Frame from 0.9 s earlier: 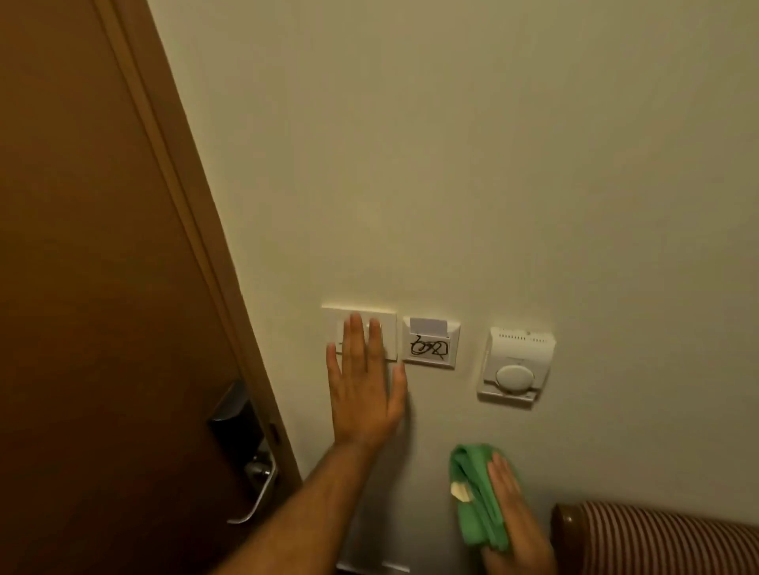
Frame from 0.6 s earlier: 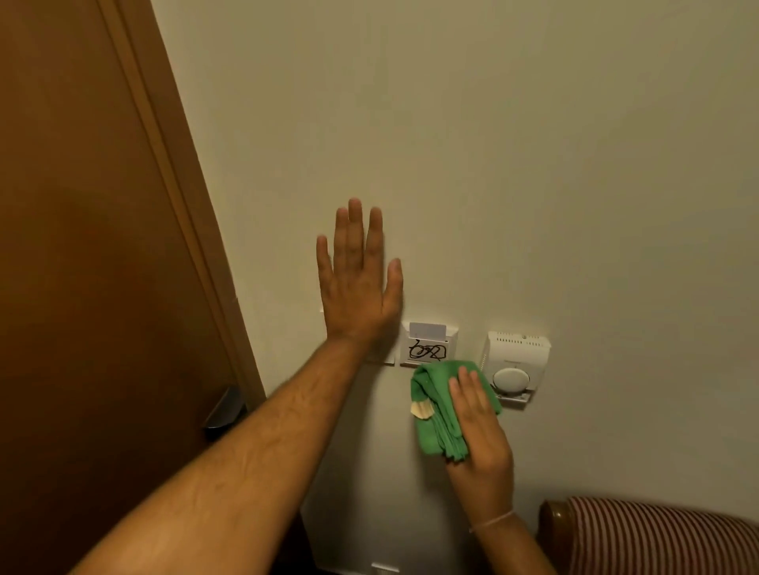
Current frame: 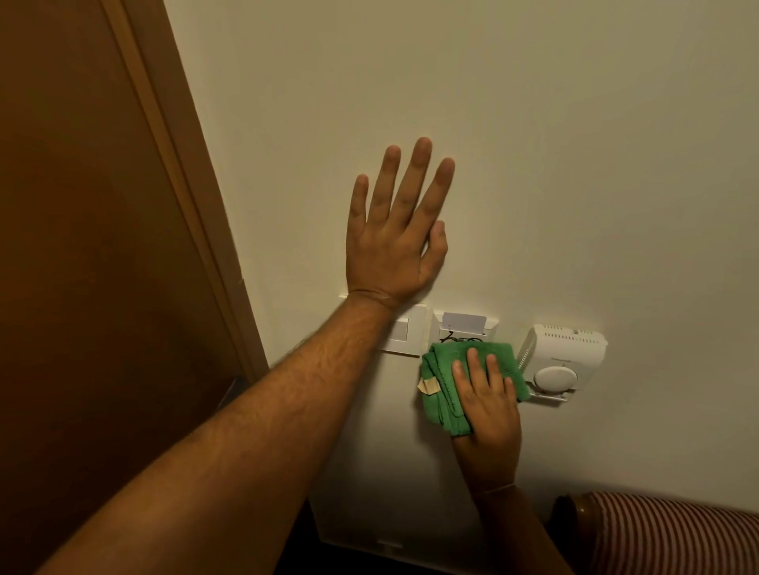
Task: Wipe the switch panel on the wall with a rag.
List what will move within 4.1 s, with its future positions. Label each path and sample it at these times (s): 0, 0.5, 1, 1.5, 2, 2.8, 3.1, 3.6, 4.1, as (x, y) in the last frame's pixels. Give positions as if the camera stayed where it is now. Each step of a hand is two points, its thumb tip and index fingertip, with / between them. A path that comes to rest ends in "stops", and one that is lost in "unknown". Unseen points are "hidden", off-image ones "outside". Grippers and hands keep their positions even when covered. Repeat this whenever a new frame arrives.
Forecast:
green cleaning rag: (468, 384) (476, 384) (475, 375) (472, 373) (469, 381) (458, 378) (424, 367) (435, 358) (456, 364)
right hand: (451, 396)/(465, 360) (461, 398)/(470, 359) (461, 386)/(478, 350) (451, 384)/(461, 349) (453, 388)/(462, 355) (436, 385)/(445, 352) (404, 380)/(408, 340) (411, 370)/(423, 331) (433, 368)/(444, 338)

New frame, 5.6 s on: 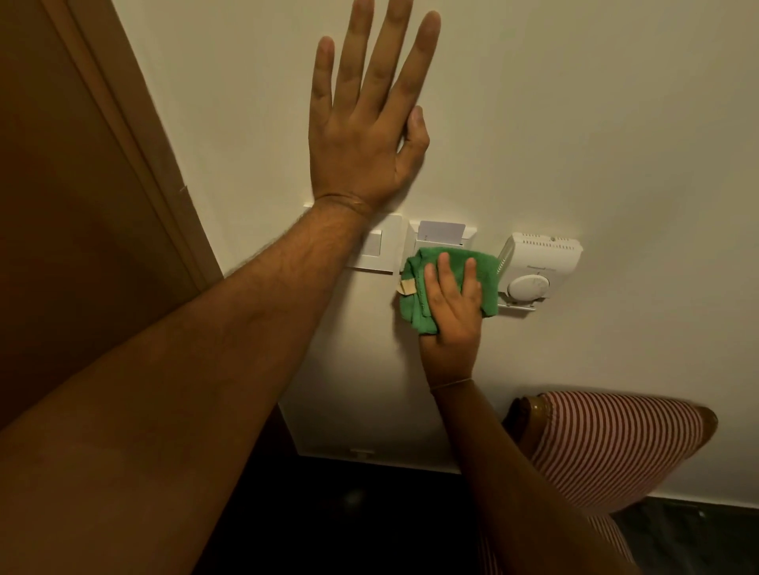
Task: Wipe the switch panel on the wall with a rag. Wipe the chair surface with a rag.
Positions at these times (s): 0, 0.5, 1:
green cleaning rag: (447, 288) (449, 323) (508, 544)
left hand: (402, 100)/(400, 18) (390, 150)/(374, 62) (435, 501)/(423, 452)
right hand: (422, 292)/(438, 264) (432, 342)/(431, 301) outside/(494, 526)

